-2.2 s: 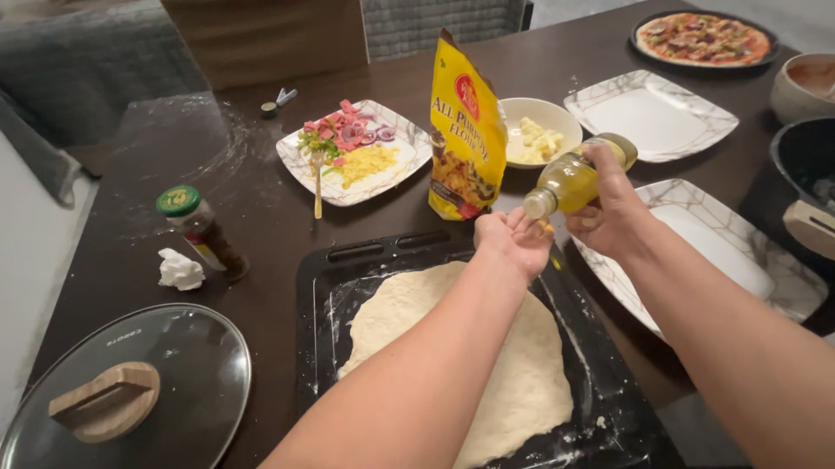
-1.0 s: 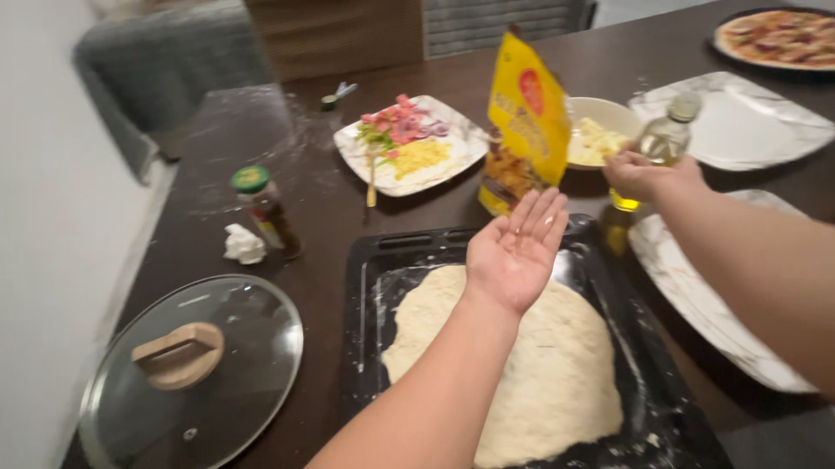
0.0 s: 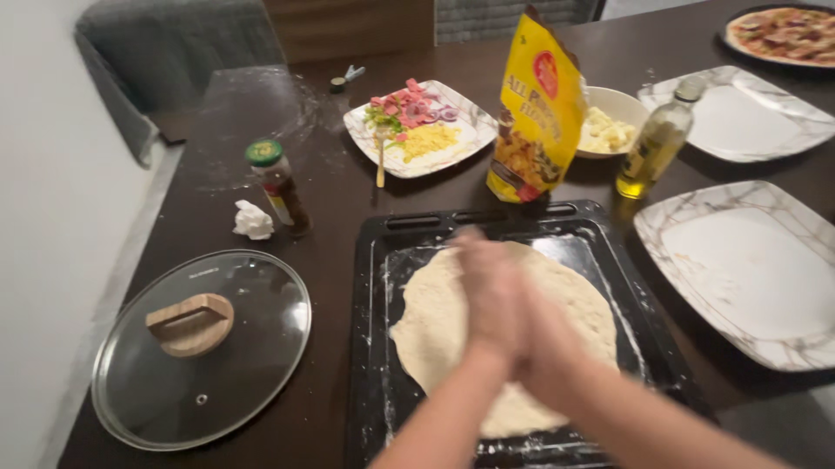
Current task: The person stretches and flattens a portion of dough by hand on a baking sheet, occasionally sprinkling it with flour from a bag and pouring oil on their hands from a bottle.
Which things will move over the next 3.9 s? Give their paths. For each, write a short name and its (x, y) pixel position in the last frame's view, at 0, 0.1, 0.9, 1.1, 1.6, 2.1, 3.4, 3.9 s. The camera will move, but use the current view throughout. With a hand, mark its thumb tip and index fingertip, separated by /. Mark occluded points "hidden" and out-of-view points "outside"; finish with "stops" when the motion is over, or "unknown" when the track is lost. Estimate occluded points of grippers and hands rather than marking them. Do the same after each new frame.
flattened pizza dough: (504, 336) (504, 336) (507, 345) (507, 344) (528, 343) (505, 349) (509, 340) (513, 340)
left hand: (476, 248)/(471, 241) (448, 260)/(449, 259) (485, 336)/(459, 288) (481, 346)/(458, 296) (459, 316)/(436, 278) (478, 308)/(467, 267) (477, 280)/(470, 243) (481, 289)/(468, 249)
right hand: (510, 274)/(469, 266) (496, 288)/(457, 285) (530, 330)/(546, 285) (530, 336)/(543, 290) (460, 339)/(472, 290) (492, 314)/(481, 273) (504, 279)/(487, 260) (519, 288)/(518, 255)

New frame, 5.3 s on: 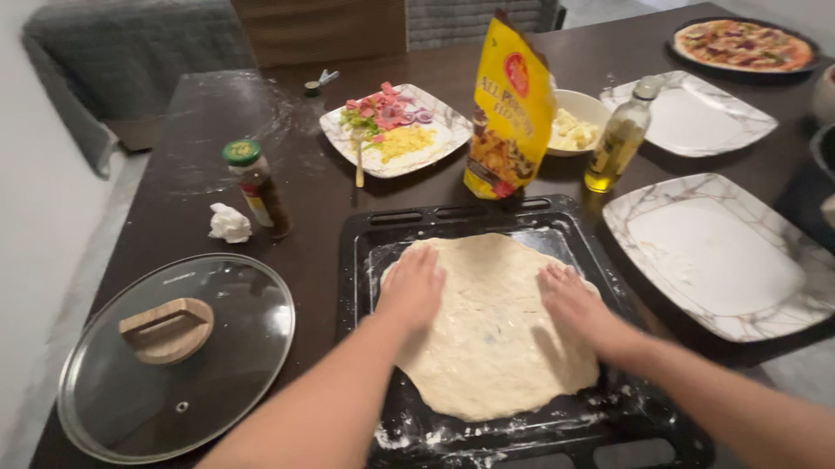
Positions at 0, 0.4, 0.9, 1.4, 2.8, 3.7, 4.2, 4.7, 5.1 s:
left hand: (440, 263)/(429, 245) (445, 287)/(414, 251) (445, 339)/(426, 288) (445, 395)/(420, 338) (376, 431)/(394, 376) (376, 389)/(372, 334) (343, 390)/(352, 329) (375, 355)/(357, 306) (453, 365)/(431, 320)
right hand: (551, 295)/(552, 266) (554, 310)/(577, 270) (551, 337)/(563, 287) (529, 364)/(510, 319) (428, 409)/(410, 373) (448, 249)/(456, 273) (353, 356)/(358, 353) (472, 277)/(468, 252) (541, 258)/(548, 245)

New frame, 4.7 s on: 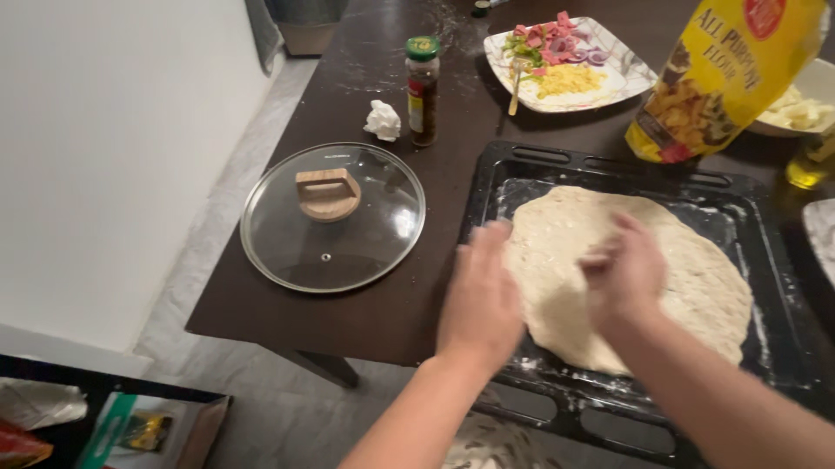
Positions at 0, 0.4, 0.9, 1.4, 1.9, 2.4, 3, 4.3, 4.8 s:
flattened pizza dough: (626, 279) (615, 279) (611, 292) (611, 292) (611, 292) (611, 292) (611, 292) (612, 291) (606, 298)
left hand: (505, 271)/(498, 222) (581, 306)/(562, 260) (637, 181)/(613, 190) (557, 221)/(576, 232) (630, 206)/(694, 207) (633, 196)/(714, 190) (798, 253)/(774, 264) (586, 211)/(581, 186) (596, 214)/(599, 183)
right hand: (615, 233)/(617, 207) (700, 239)/(715, 226) (687, 191)/(630, 204) outside outside (707, 209)/(703, 193) (802, 262)/(759, 268) (609, 226)/(608, 197) (641, 222)/(630, 194)

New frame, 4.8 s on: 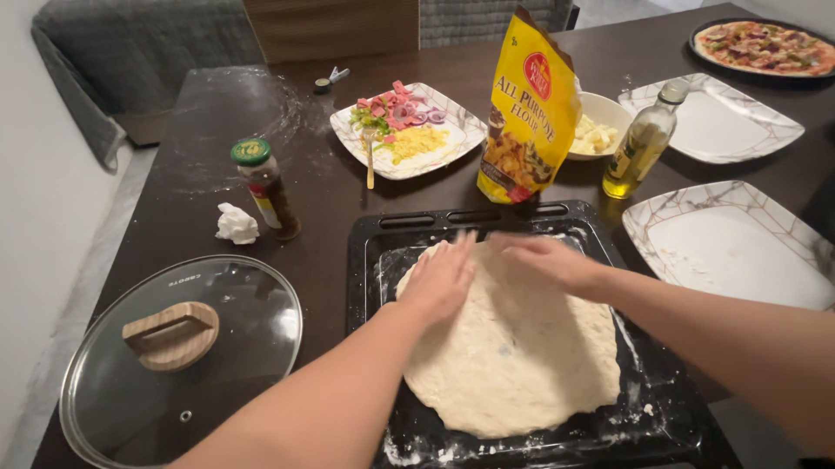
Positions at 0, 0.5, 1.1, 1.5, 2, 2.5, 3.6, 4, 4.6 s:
flattened pizza dough: (506, 337) (505, 334) (505, 329) (506, 331) (508, 323) (502, 327) (508, 332) (512, 327) (526, 332)
left hand: (472, 267)/(470, 233) (456, 280)/(444, 239) (467, 311)/(438, 263) (453, 285)/(430, 249) (472, 302)/(439, 263) (479, 370)/(454, 311) outside/(425, 412) (394, 426)/(382, 372) (379, 319)/(378, 292)
right hand: (513, 263)/(499, 236) (535, 273)/(525, 232) (558, 318)/(562, 269) (568, 321)/(576, 274) (562, 313)/(586, 268) (565, 354)/(565, 295) (447, 359)/(435, 311) (412, 376)/(372, 313) (473, 338)/(447, 291)

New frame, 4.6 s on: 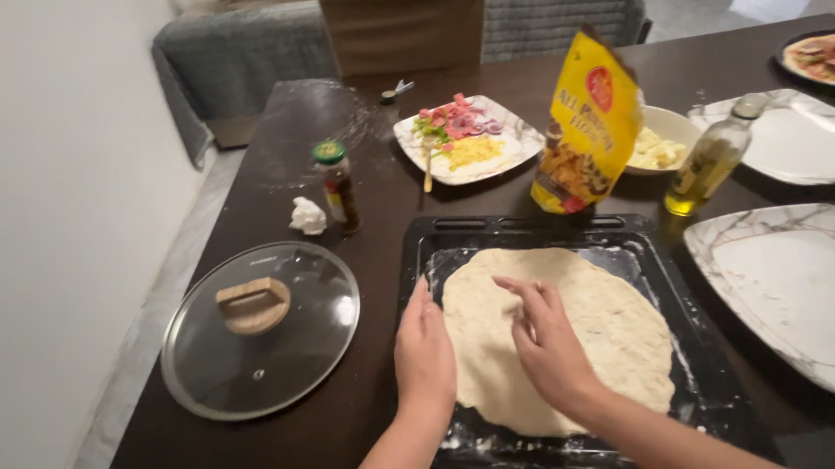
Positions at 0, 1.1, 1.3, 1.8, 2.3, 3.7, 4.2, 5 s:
yellow flour bag: (588, 128) (602, 139) (599, 139) (565, 114) (512, 113) (540, 137) (555, 107) (576, 132)
left hand: (426, 304)/(425, 283) (631, 65)/(606, 87) (616, 73)/(599, 86) (554, 69)/(548, 77) (476, 186)/(487, 153) (480, 187)/(491, 171) (519, 127)/(529, 108) (490, 150)/(506, 132)
right hand: (511, 333)/(489, 287) (615, 182)/(561, 192) (621, 172)/(568, 170) (568, 130)/(560, 131) (579, 87)/(545, 75) (603, 124)/(583, 118) (571, 148)/(553, 153) (588, 172)/(567, 163)

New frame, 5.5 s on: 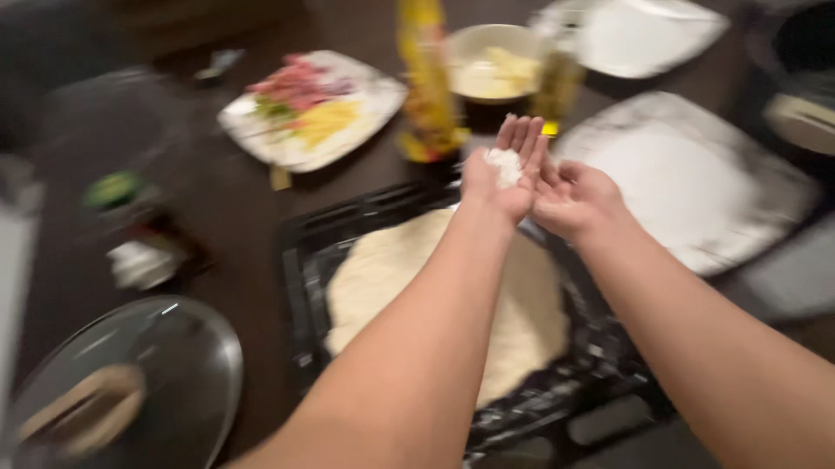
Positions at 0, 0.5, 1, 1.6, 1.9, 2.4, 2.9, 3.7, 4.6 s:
flattened pizza dough: (447, 306) (447, 306) (447, 306) (447, 306) (447, 306) (447, 306) (447, 306) (435, 326) (436, 321)
left hand: (493, 146)/(517, 120) (614, 114)/(630, 125) (690, 92)/(712, 98) (458, 227)/(479, 204) (333, 298)/(348, 272) (270, 344)/(285, 312) (377, 318)/(370, 279) (401, 323)/(382, 284) (379, 286)/(368, 250)
right hand: (565, 165)/(544, 153) (727, 142)/(697, 140) (699, 125)/(679, 131) (630, 200)/(638, 183) (632, 169)/(623, 174) (344, 284)/(339, 260) (456, 255)/(452, 226) (454, 325)/(449, 280) (408, 282)/(401, 240)

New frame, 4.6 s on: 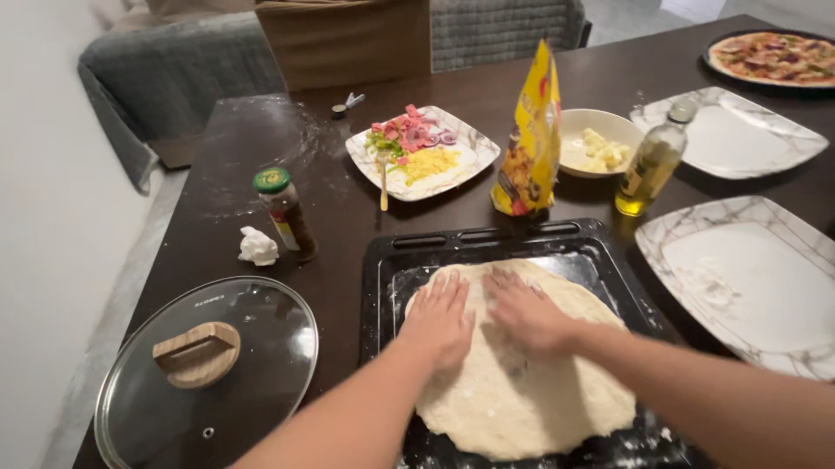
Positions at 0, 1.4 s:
left hand: (472, 311)/(464, 277) (523, 411)/(515, 359)
right hand: (497, 314)/(494, 276) (562, 421)/(549, 368)

